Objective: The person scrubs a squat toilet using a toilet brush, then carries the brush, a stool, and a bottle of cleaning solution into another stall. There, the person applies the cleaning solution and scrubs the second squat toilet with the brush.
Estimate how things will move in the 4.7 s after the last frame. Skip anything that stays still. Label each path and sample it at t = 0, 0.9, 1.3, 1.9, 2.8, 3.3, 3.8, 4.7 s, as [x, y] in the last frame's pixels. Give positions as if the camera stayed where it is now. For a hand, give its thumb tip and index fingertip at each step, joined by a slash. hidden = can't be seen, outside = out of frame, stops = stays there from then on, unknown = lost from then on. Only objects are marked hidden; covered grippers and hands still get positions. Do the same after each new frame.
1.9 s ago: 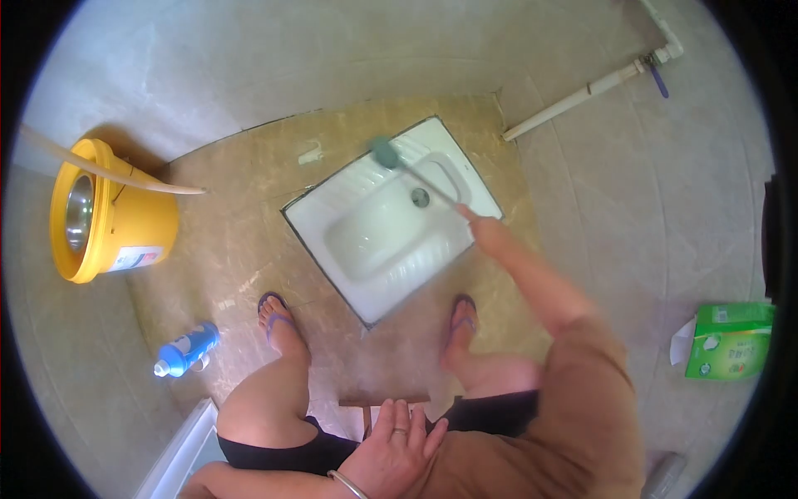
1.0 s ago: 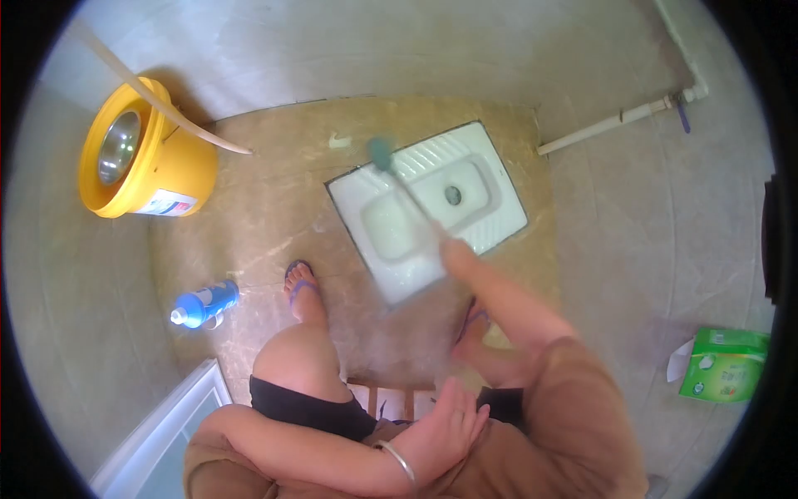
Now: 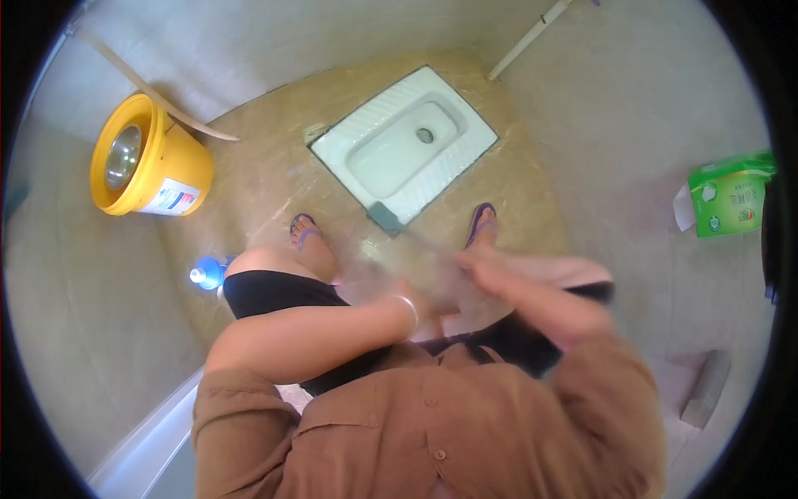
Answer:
long-handled gray-green toilet brush: [415, 235] [476, 202] [474, 213] [453, 216] [482, 132] [383, 182] [421, 134] [427, 143]
left hand: [427, 326]/[434, 310] [429, 329]/[440, 315] [432, 300]/[440, 282] [427, 257]/[418, 257] [448, 140]/[439, 139] [331, 191]/[318, 191] [384, 143]/[366, 152] [396, 159]/[386, 159]
right hand: [464, 267]/[455, 253] [478, 242]/[477, 236] [478, 260]/[476, 259] [439, 315]/[433, 303] [525, 213]/[502, 187] [513, 226]/[487, 202] [487, 199]/[455, 177] [494, 206]/[465, 182]

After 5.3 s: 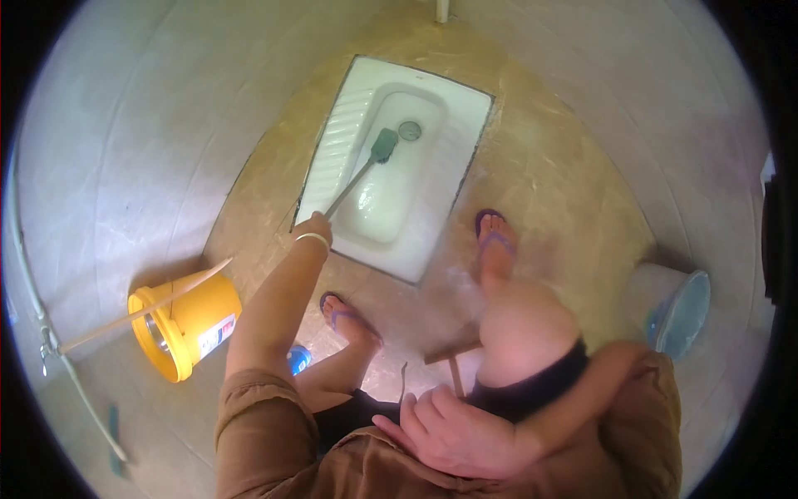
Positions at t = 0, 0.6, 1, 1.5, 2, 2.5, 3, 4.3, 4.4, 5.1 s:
long-handled gray-green toilet brush: [354, 182] [395, 183] [409, 155] [399, 114] [387, 101] [369, 166] [419, 122] [418, 108] [423, 113] [442, 109]
left hand: [322, 226]/[312, 228] [372, 231]/[361, 237] [397, 192]/[397, 212] [397, 126]/[399, 131] [380, 118]/[379, 125] [332, 200]/[322, 198] [411, 135]/[415, 141] [392, 115]/[391, 113] [400, 128]/[400, 127] [478, 113]/[479, 114]
right hand: [413, 431]/[379, 409] [426, 431]/[383, 408] [423, 409]/[377, 385] [434, 389]/[425, 353] [455, 388]/[441, 356] [453, 407]/[413, 380] [457, 366]/[418, 337] [473, 363]/[446, 327] [488, 362]/[481, 324] [514, 345]/[507, 308]

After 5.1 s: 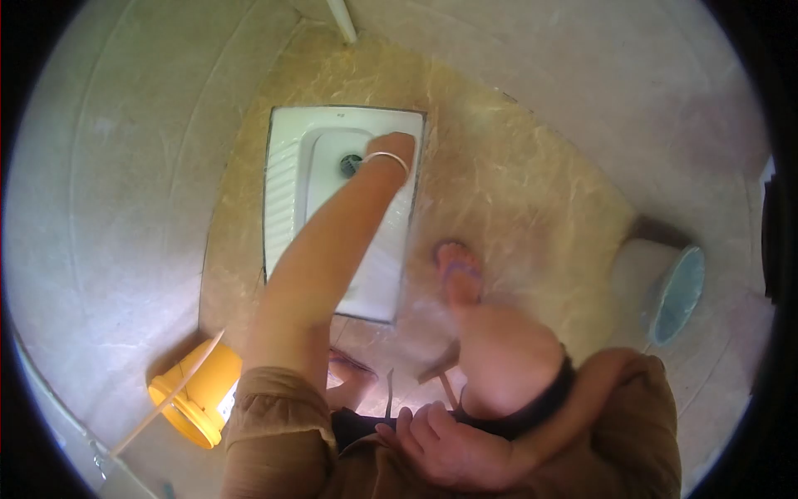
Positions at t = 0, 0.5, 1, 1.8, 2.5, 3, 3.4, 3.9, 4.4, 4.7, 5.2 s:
long-handled gray-green toilet brush: [359, 163] [326, 161] [311, 212] [348, 206] [316, 260] [336, 363] [352, 379] [336, 333] [319, 259] [321, 282] [323, 261]
left hand: [399, 156]/[402, 154] [319, 146]/[308, 141] [274, 256]/[278, 247] [344, 251]/[339, 238] [296, 325]/[293, 301] [350, 413]/[337, 393] [385, 411]/[373, 397] [384, 470]/[387, 452] [327, 493]/[324, 476] [328, 497]/[327, 481] [327, 491]/[325, 472]
right hand: [428, 446]/[420, 414] [409, 462]/[374, 445] [401, 470]/[368, 454] [389, 471]/[352, 456] [396, 487]/[364, 470] [407, 456]/[399, 449] [362, 386]/[362, 391] [366, 363]/[367, 349] [342, 307]/[344, 292] [348, 322]/[344, 301] [347, 301]/[349, 282]

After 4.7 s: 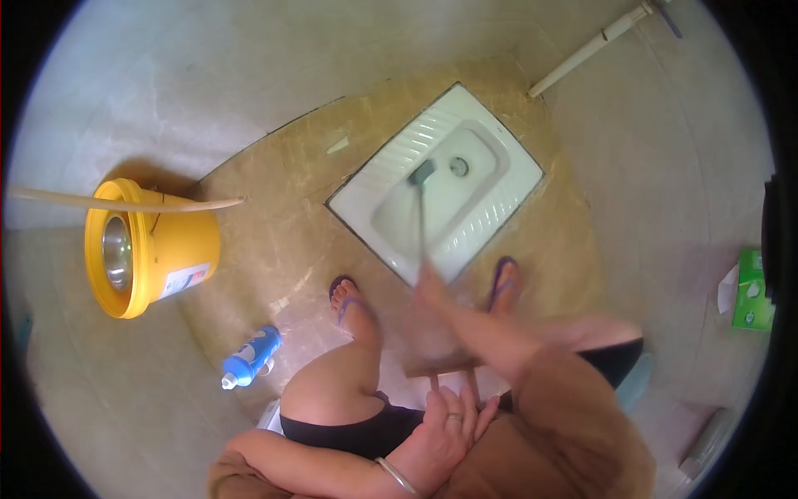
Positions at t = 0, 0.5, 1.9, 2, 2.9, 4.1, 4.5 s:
long-handled gray-green toilet brush: [421, 223] [434, 209] [483, 150] [478, 154] [511, 177] [412, 257] [406, 278]
left hand: [467, 430]/[494, 393] [471, 417]/[496, 378] [496, 417]/[515, 373] [491, 412]/[511, 370] [497, 425]/[521, 386] unknown
right hand: [420, 273]/[427, 253] [433, 254]/[438, 241] [481, 168]/[478, 166] [481, 162]/[478, 160] [519, 184]/[510, 180] [457, 308]/[453, 288] [465, 318]/[450, 293]

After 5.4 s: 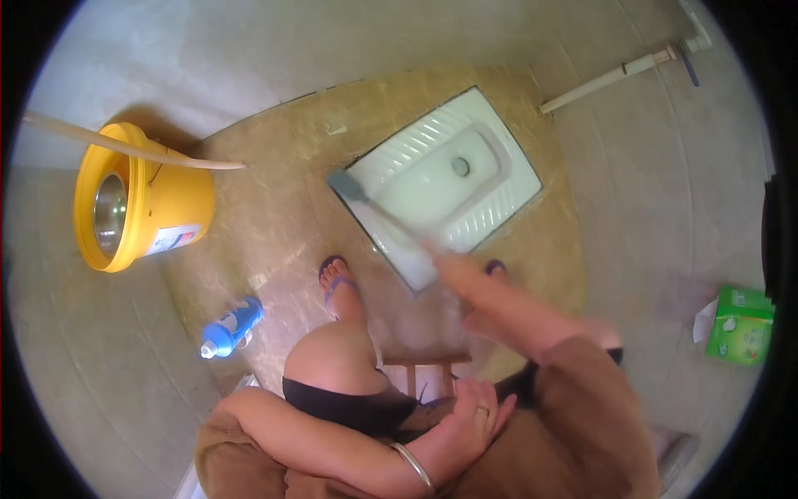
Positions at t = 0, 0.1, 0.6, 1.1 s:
long-handled gray-green toilet brush: [391, 220] [370, 226] [445, 158] [503, 138]
left hand: [483, 424]/[511, 391] [478, 418]/[506, 386] [471, 409]/[495, 361] [475, 403]/[498, 363]
right hand: [452, 271]/[434, 243] [443, 260]/[421, 237] [482, 207]/[477, 189] [517, 174]/[515, 160]

